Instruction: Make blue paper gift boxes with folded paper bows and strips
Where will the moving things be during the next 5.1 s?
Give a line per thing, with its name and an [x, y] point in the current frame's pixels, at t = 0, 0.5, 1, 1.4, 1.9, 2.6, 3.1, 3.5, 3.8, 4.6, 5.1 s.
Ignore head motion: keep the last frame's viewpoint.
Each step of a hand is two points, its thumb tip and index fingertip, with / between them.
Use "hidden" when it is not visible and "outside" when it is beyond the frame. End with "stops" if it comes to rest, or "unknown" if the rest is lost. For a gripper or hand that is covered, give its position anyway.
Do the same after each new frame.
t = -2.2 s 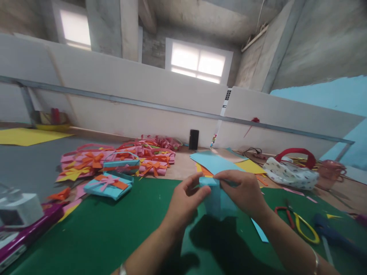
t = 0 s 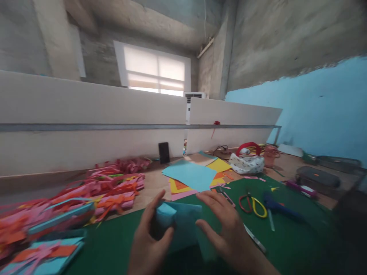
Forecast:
dark blue hot glue gun: [279, 207] [275, 205] [258, 197] [205, 224] [205, 224] [206, 224] [210, 226] [209, 227] [210, 227] [257, 185] [263, 205]
right hand: [200, 220]/[195, 197] [285, 208]/[275, 202] [255, 206]/[248, 193] [206, 241]/[204, 233] unknown

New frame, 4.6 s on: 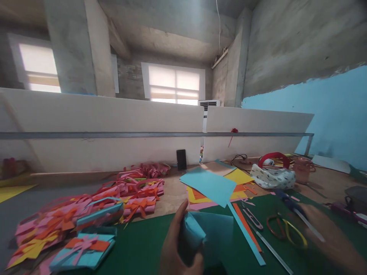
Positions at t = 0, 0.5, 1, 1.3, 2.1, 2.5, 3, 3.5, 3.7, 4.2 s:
folded blue paper box: [205, 235] [201, 236] [192, 233] [194, 234] [208, 250] [205, 251] [211, 256] [214, 270] [216, 270] [220, 240]
dark blue hot glue gun: [291, 205] [309, 234] stops
left hand: [192, 243]/[184, 204] [195, 239]/[182, 204] [196, 233]/[184, 203] [198, 234]/[188, 204] [197, 228]/[202, 225] [197, 226]/[201, 228] [203, 233]/[206, 235] [207, 247]/[207, 259] [208, 250]/[207, 263] [200, 237]/[200, 251]
right hand: [293, 220]/[288, 219] [214, 234]/[208, 219] [210, 240]/[200, 238] [210, 239]/[202, 238] [227, 238]/[219, 242] [215, 228]/[208, 235] [221, 228]/[215, 229] [218, 231]/[217, 246] [218, 232]/[223, 253] [234, 234]/[226, 222]

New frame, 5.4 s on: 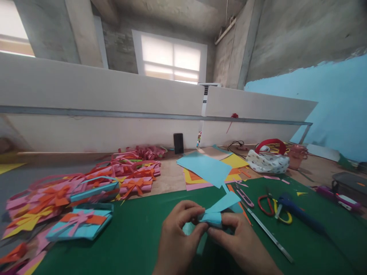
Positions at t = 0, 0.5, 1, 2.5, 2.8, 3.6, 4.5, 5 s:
folded blue paper box: [216, 215] [221, 221] [223, 219] [216, 197] [209, 202] [206, 202] [206, 211] [216, 221]
left hand: [204, 224]/[208, 216] [206, 228]/[210, 217] [211, 232]/[213, 224] [196, 206]/[194, 202] [197, 215]/[193, 200] [209, 223]/[211, 226] [218, 239]/[213, 242] [203, 233]/[200, 225]
right hand: [207, 231]/[199, 225] [222, 262]/[214, 252] [223, 239]/[205, 241] [233, 222]/[228, 201] [225, 228]/[220, 209] [216, 228]/[210, 224] [225, 209]/[232, 176] [233, 224]/[222, 194]

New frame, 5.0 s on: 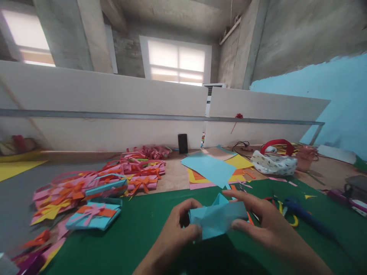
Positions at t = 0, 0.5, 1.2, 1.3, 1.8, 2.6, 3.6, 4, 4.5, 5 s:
folded blue paper box: [217, 218] [211, 201] [205, 193] [203, 190] [210, 192] [207, 195] [215, 195] [217, 198] [215, 198] [220, 203]
left hand: [204, 229]/[202, 221] [209, 220]/[206, 223] [209, 222]/[208, 223] [204, 219]/[206, 210] [212, 231]/[227, 223] [208, 220]/[211, 222] [208, 219]/[212, 226] [209, 227]/[214, 232] [209, 223]/[214, 228] [207, 225]/[209, 211]
right hand: [233, 222]/[224, 193] [229, 205]/[236, 179] [216, 225]/[214, 225] [219, 219]/[217, 215] [219, 205]/[218, 173] [215, 213]/[217, 219] [219, 222]/[220, 232] [224, 225]/[223, 235] [223, 227]/[221, 235] [222, 235]/[217, 241]

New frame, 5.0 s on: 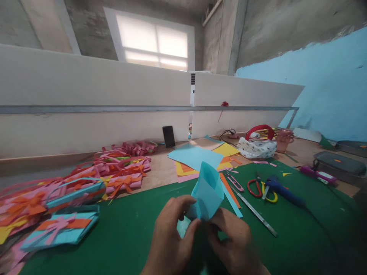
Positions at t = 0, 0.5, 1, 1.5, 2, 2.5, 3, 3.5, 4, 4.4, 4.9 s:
folded blue paper box: [206, 194] [205, 197] [196, 199] [203, 198] [203, 209] [198, 198] [203, 199] [199, 199] [203, 203] [205, 200] [206, 199]
left hand: [194, 219]/[196, 204] [194, 221]/[194, 209] [197, 230]/[203, 229] [194, 231]/[200, 238] [206, 238]/[202, 252] [198, 232]/[207, 243] [208, 235]/[212, 243] [207, 237]/[206, 246] [206, 240]/[206, 239] [204, 237]/[217, 203] [208, 237]/[216, 241]
right hand: [209, 225]/[205, 232] [208, 226]/[201, 230] [211, 221]/[210, 230] [214, 203]/[217, 209] [217, 202]/[220, 208] [223, 210]/[218, 201] [218, 216]/[220, 229] [215, 223]/[218, 232] [217, 220]/[220, 232] [217, 223]/[221, 234] [220, 231]/[221, 241]

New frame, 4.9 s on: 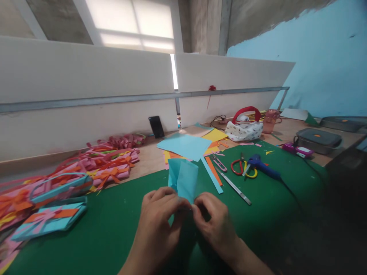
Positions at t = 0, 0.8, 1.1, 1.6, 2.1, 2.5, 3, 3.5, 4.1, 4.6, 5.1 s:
folded blue paper box: [183, 181] [187, 180] [185, 177] [182, 176] [165, 189] [165, 190] [166, 191] [169, 192] [176, 193] [177, 190] [182, 194]
left hand: [182, 212]/[189, 214] [183, 207]/[193, 188] [190, 204]/[202, 181] [189, 204]/[199, 198] [179, 202]/[173, 203] [182, 203]/[176, 207] [181, 206]/[176, 206] [183, 209]/[181, 198] [183, 205]/[173, 181] [179, 209]/[187, 191] unknown
right hand: [196, 207]/[196, 214] [200, 212]/[197, 219] [199, 213]/[191, 213] [194, 208]/[191, 212] [196, 208]/[190, 207] [198, 208]/[190, 213] [202, 207]/[193, 213] [197, 209]/[192, 210] [203, 206]/[197, 213] [206, 203]/[202, 211] [209, 203]/[204, 209]

